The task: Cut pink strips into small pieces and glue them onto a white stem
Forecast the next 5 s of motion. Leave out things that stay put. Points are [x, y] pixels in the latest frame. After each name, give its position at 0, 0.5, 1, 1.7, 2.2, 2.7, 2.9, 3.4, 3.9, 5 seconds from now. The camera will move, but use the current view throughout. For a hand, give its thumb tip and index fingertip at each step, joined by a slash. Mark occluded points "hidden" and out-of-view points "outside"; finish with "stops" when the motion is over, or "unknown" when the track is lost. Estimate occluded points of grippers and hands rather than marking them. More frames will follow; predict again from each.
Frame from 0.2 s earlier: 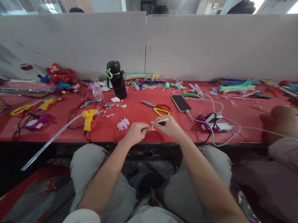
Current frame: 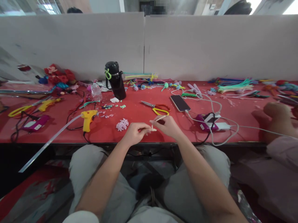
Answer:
white pipe-cleaner stem: [153, 126] [148, 121] [151, 126] [147, 128] [146, 119] [149, 129] [151, 129] [149, 122] [148, 127] [149, 123]
left hand: [163, 127]/[164, 129] [156, 118]/[156, 119] [159, 125]/[161, 127] [155, 125]/[159, 128] [157, 117]/[158, 119] [156, 126]/[161, 129] [158, 127]/[162, 130] [161, 120]/[158, 122] [154, 126]/[159, 127] [155, 120]/[158, 122]
right hand: [163, 118]/[166, 123] [159, 118]/[163, 124] [163, 117]/[168, 124] [160, 126]/[160, 130] [161, 120]/[161, 123] [163, 129]/[162, 131] [164, 123]/[164, 126] [161, 123]/[162, 127] [163, 126]/[162, 129] [159, 120]/[159, 125]

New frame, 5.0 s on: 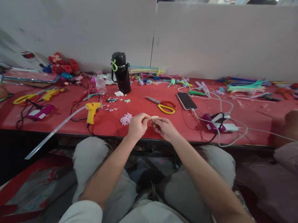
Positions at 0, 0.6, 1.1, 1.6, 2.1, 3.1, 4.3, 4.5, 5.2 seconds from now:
white pipe-cleaner stem: [154, 118] [151, 123] [155, 128] [154, 114] [156, 114] [157, 115] [156, 116] [147, 109] [149, 108]
left hand: [159, 115]/[162, 118] [157, 123]/[162, 125] [165, 122]/[165, 123] [169, 120]/[167, 115] [167, 116]/[167, 114] [166, 115]/[166, 117] [164, 112]/[162, 119] [157, 107]/[158, 115] [157, 107]/[157, 115]
right hand: [164, 116]/[163, 121] [165, 122]/[164, 125] [167, 121]/[169, 126] [167, 114]/[166, 117] [167, 114]/[167, 116] [167, 114]/[167, 116] [167, 116]/[165, 117] [195, 122]/[173, 131] [174, 119]/[172, 122]

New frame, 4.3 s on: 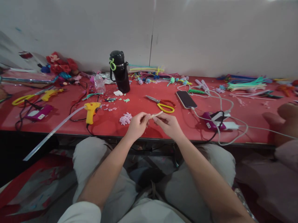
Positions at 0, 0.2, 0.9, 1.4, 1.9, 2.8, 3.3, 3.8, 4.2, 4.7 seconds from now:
white pipe-cleaner stem: [156, 115] [146, 109] [148, 108] [156, 112] [156, 113] [155, 114] [156, 115] [155, 117] stops
left hand: [163, 112]/[161, 118] [156, 106]/[157, 114] [156, 107]/[156, 115] [163, 112]/[163, 116] [166, 115]/[166, 116] [163, 113]/[161, 121] [164, 115]/[161, 121] [164, 119]/[161, 124] [164, 119]/[160, 124] [164, 121]/[160, 125]
right hand: [166, 115]/[165, 116] [194, 122]/[172, 130] [173, 119]/[171, 122] [167, 113]/[166, 114] [167, 114]/[167, 115] [164, 116]/[164, 116] [164, 117]/[165, 119] [164, 119]/[166, 120] stops

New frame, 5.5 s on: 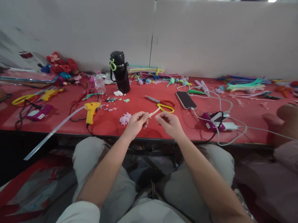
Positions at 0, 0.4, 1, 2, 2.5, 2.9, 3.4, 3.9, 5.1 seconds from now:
white pipe-cleaner stem: [153, 113] [154, 114] [149, 115] [145, 117] [146, 117] [149, 116] [162, 114] [152, 128] [136, 116]
yellow glue gun with long glue stick: [91, 108] [91, 108] [91, 108] [91, 108] [84, 109] [80, 105] [139, 107] [146, 109] [153, 106]
left hand: [162, 111]/[161, 117] [162, 112]/[161, 114] [161, 111]/[162, 111] [162, 113]/[162, 114] [105, 113]/[95, 110] [107, 112]/[103, 115] [160, 116]/[154, 114] [167, 110]/[158, 114] [149, 117]/[149, 121]
right hand: [168, 114]/[169, 118] [173, 110]/[175, 109] [164, 116]/[165, 119] [159, 120]/[162, 125] [161, 120]/[163, 124] [164, 119]/[166, 123] [178, 118]/[179, 122] [169, 132]/[173, 134] [165, 112]/[165, 109]

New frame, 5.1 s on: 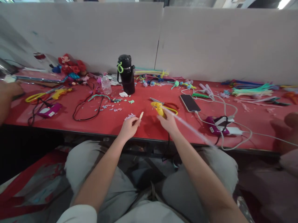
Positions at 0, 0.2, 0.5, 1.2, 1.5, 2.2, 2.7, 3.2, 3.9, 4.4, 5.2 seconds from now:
white pipe-cleaner stem: [141, 116] [142, 115] [142, 114] [148, 115] [148, 116] [149, 116] [148, 116] [148, 116] [148, 116] [143, 114] [130, 112]
yellow glue gun with long glue stick: [158, 107] [166, 109] [170, 109] [168, 118] [168, 118] [167, 119] [167, 118] [166, 118] [167, 118] [170, 112] [170, 112]
left hand: [153, 118]/[153, 122] [154, 116]/[154, 121] [154, 115]/[156, 118] [158, 117]/[157, 121] [159, 118]/[157, 121] [159, 117]/[157, 122] [159, 117]/[157, 122] [159, 117]/[157, 122] [158, 117]/[158, 121] [153, 116]/[153, 120] [141, 114]/[140, 118]
right hand: [169, 113]/[169, 111] [174, 113]/[177, 115] [178, 112]/[179, 114] [173, 120]/[174, 122] [173, 120]/[174, 122] [172, 121]/[171, 120] [172, 121]/[170, 119] [172, 121]/[170, 117] [172, 120]/[171, 118] [178, 118]/[182, 114] [183, 120]/[190, 115]

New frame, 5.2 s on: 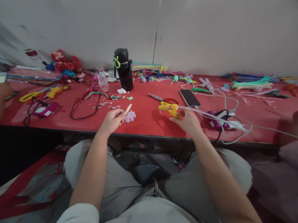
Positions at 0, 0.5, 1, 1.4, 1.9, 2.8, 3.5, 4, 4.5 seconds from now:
white pipe-cleaner stem: [128, 109] [127, 109] [129, 111] [125, 110] [125, 110] [134, 106] [126, 103] [143, 107] [151, 104]
small pink piece: hidden hidden hidden hidden hidden [141, 113] [140, 114] [151, 111] [155, 110]
left hand: [140, 111]/[139, 115] [140, 111]/[139, 116] [140, 112]/[139, 117] [138, 110]/[137, 115] [137, 110]/[138, 114] [149, 108]/[148, 111] [141, 105]/[140, 109] [157, 109]/[156, 112] [163, 107]/[162, 111]
right hand: [183, 116]/[190, 111] [151, 119]/[152, 119] [149, 117]/[149, 117] [150, 116]/[148, 115] [147, 114]/[146, 115] [155, 109]/[156, 113] [151, 118]/[151, 120] [164, 111]/[163, 111] [166, 108]/[167, 108]

